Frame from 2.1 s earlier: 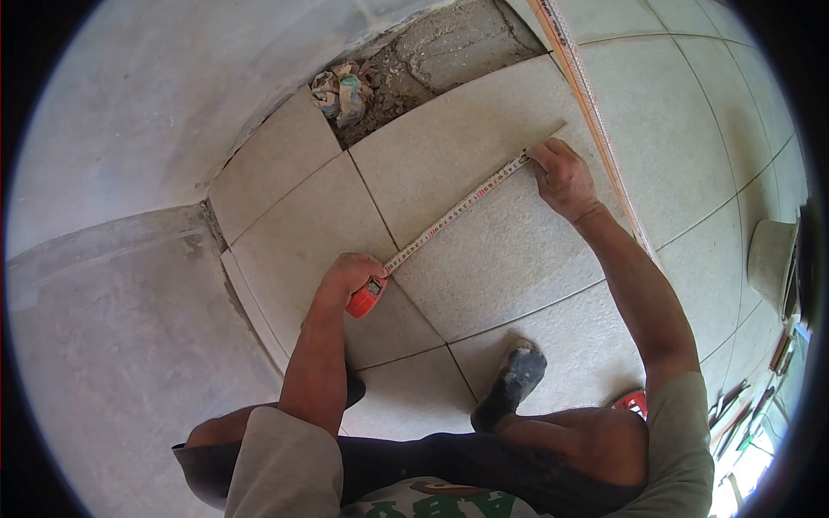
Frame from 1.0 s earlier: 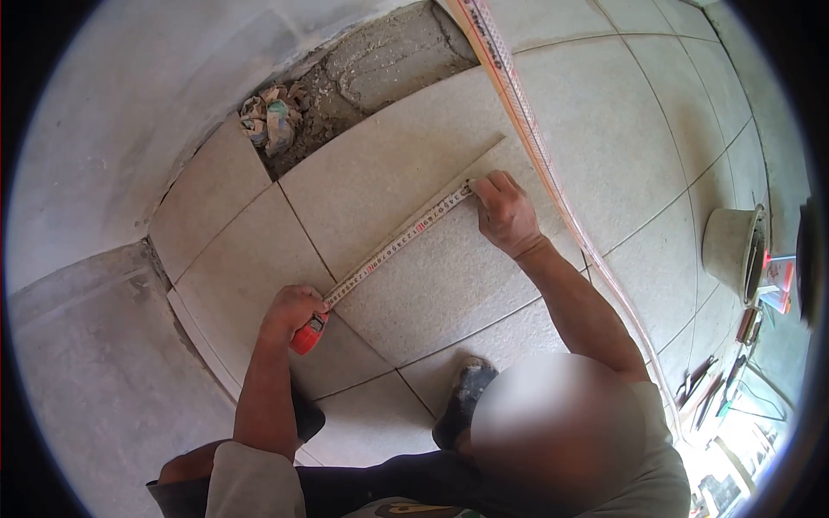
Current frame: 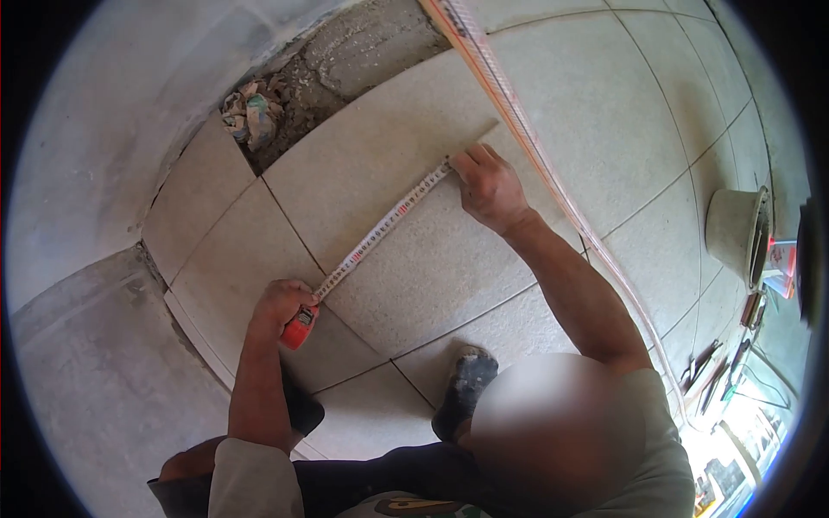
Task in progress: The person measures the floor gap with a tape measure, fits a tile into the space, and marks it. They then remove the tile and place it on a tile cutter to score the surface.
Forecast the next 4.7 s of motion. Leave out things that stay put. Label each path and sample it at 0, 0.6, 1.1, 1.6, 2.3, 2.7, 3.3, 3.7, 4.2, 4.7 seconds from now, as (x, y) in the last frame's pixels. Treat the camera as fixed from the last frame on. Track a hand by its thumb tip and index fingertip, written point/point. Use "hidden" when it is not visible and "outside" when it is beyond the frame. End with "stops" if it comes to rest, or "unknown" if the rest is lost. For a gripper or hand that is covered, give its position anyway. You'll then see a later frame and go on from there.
red tape measure: (299, 328) (297, 326) (297, 327) (297, 326) (299, 326) (300, 331) (371, 392) (369, 397) (371, 392) (373, 389)
left hand: (314, 298)/(312, 299) (314, 299)/(311, 300) (315, 300)/(312, 300) (315, 299)/(312, 299) (315, 301)/(313, 303) (314, 300)/(311, 302) (385, 362)/(379, 367) (381, 363)/(373, 367) (384, 362)/(380, 366) (385, 362)/(379, 363)
right hand: (466, 174)/(462, 169) (473, 181)/(467, 175) (463, 174)/(460, 162) (470, 185)/(470, 182) (472, 186)/(468, 181) (472, 182)/(468, 178) (538, 261)/(536, 256) stops

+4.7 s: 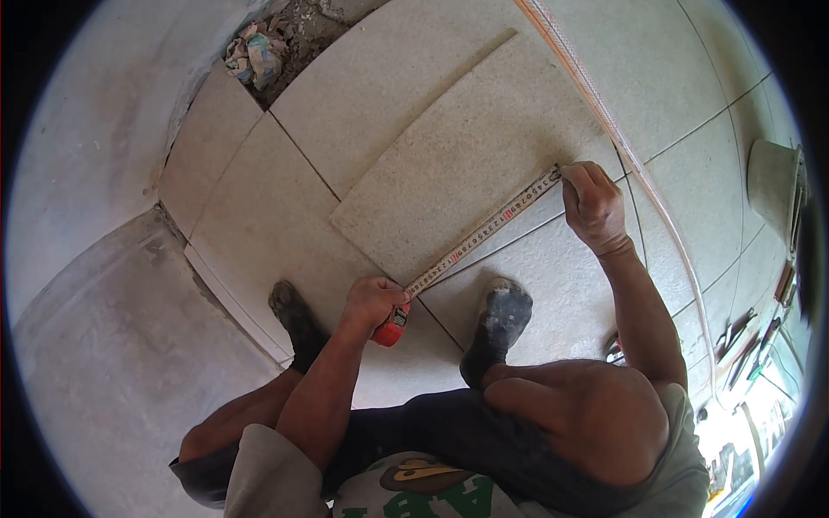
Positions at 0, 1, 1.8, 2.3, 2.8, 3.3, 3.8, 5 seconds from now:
red tape measure: (391, 325) (392, 325) (392, 324) (393, 326) (392, 325) (393, 324) (393, 326) (476, 289)
left hand: (407, 296)/(402, 298) (406, 295)/(400, 298) (405, 295)/(398, 298) (407, 296)/(400, 299) (406, 296)/(400, 298) (406, 295)/(398, 297) (407, 297)/(400, 299) (464, 270)/(463, 272)
right hand: (571, 177)/(571, 176) (576, 184)/(576, 184) (577, 190)/(577, 187) (575, 183)/(575, 180) (572, 181)/(572, 177) (576, 187)/(576, 182) (574, 178)/(573, 176) (464, 324)/(467, 275)

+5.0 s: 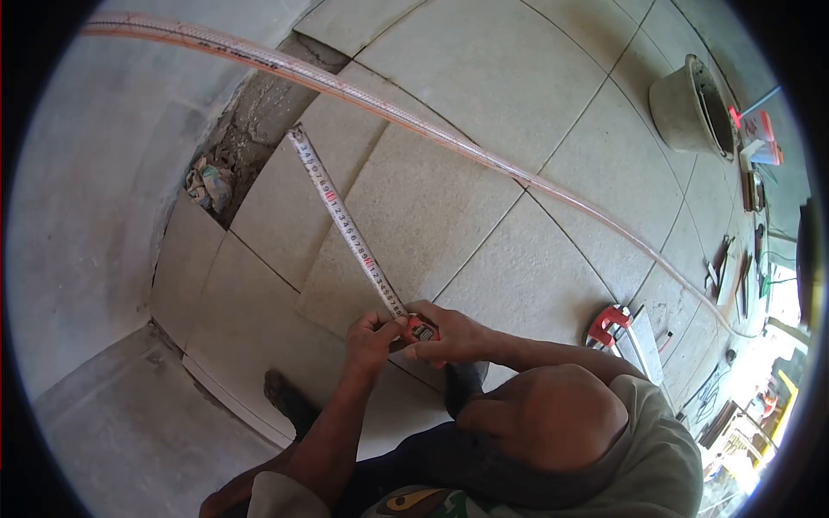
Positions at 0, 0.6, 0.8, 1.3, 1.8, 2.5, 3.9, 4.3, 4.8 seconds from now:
red tape measure: (420, 330) (559, 195) (540, 119) (543, 131) stops
wide rectangular beige tile: (404, 231) (404, 231) (404, 231) (398, 240) (378, 266) (474, 417) (527, 459) (514, 448) (529, 433)
left hand: (402, 316)/(404, 319) (339, 262)/(301, 247) (368, 270)/(323, 251) (352, 245)/(321, 233) (336, 232)/(324, 269) (434, 422)/(409, 458) outside outside outside/(516, 508)
right hand: (409, 357)/(410, 322) (544, 216)/(564, 190) (526, 128)/(549, 115) (429, 291)/(450, 271) (438, 278)/(440, 296) (582, 436)/(543, 441) (658, 350)/(657, 340) (659, 337)/(652, 333) (679, 322)/(670, 318)

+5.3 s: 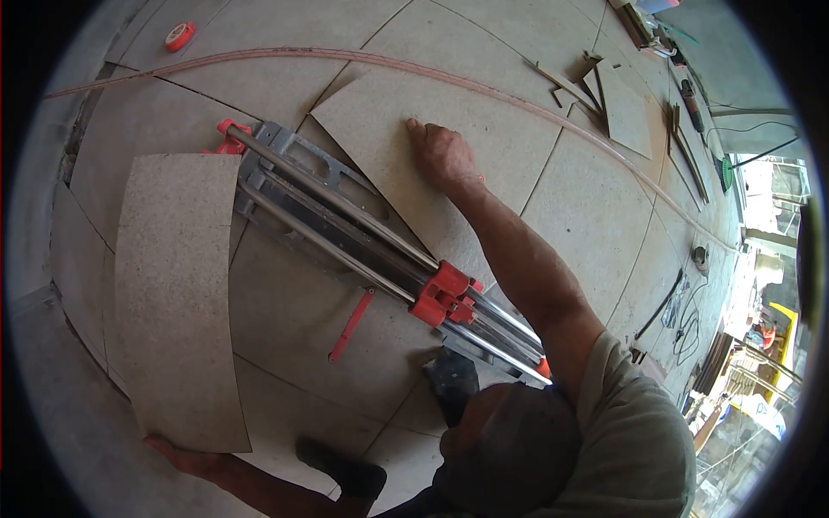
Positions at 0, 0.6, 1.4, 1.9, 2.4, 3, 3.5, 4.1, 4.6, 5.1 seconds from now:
wide rectangular beige tile: (176, 300) (157, 286) (161, 294) (148, 311) (146, 322) (183, 300) (252, 323) (278, 364) (265, 328) (268, 296)
narrow beige tile offcut: (402, 162) (423, 186) (423, 186) (420, 183) (511, 177) (546, 186) stops
tile cutter's red sliding carriage with handle: (444, 294) (444, 295) (519, 346) stops
left hand: (147, 443)/(152, 410) (138, 448)/(140, 413) (137, 456)/(132, 416) (143, 470)/(140, 428) (152, 484)/(149, 445) (151, 474)/(150, 426) (166, 457)/(165, 407) (205, 428)/(223, 411) (162, 349)/(182, 342) (165, 299)/(179, 304)
right hand: (413, 125)/(424, 143) (493, 353)/(508, 343) (555, 388)/(556, 382) (497, 240)/(507, 244) (565, 201)/(563, 222) (592, 221)/(598, 235) (430, 162)/(405, 152) (343, 324)/(352, 278) (349, 330)/(372, 272) (379, 350)/(387, 300)

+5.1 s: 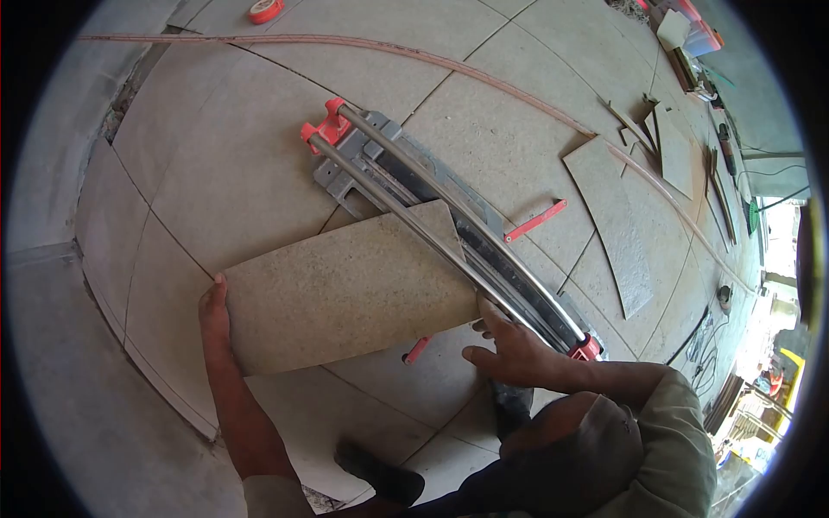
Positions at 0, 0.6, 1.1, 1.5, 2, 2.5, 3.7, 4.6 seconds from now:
wide rectangular beige tile: (352, 287) (379, 250) (380, 233) (380, 232) (378, 237) (371, 239) (382, 237) (374, 245)
left hand: (220, 275)/(232, 284) (242, 270)/(252, 274) (263, 292)/(274, 295) (264, 288)/(278, 290) (264, 299)/(270, 301) stops
right hand: (472, 352)/(480, 305) (494, 200)/(497, 213) (476, 172)/(481, 162) (476, 168)/(482, 158) (473, 169)/(473, 166) (468, 171)/(469, 167) (467, 170)/(468, 162) (558, 222)/(558, 208)

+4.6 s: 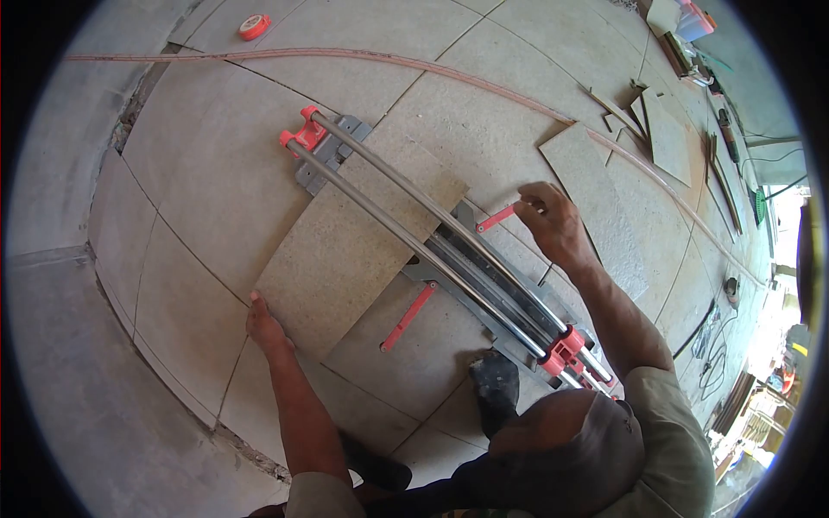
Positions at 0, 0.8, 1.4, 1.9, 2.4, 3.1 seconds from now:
tile cutter's red sliding carriage with handle: (562, 352) (562, 350) (496, 288) (416, 225) (409, 219) (410, 217)
right hand: (522, 207)/(525, 194) (594, 403)/(607, 387) (591, 394)/(599, 386) (545, 341)/(551, 338) (536, 334)/(544, 334) (533, 332)/(545, 330)

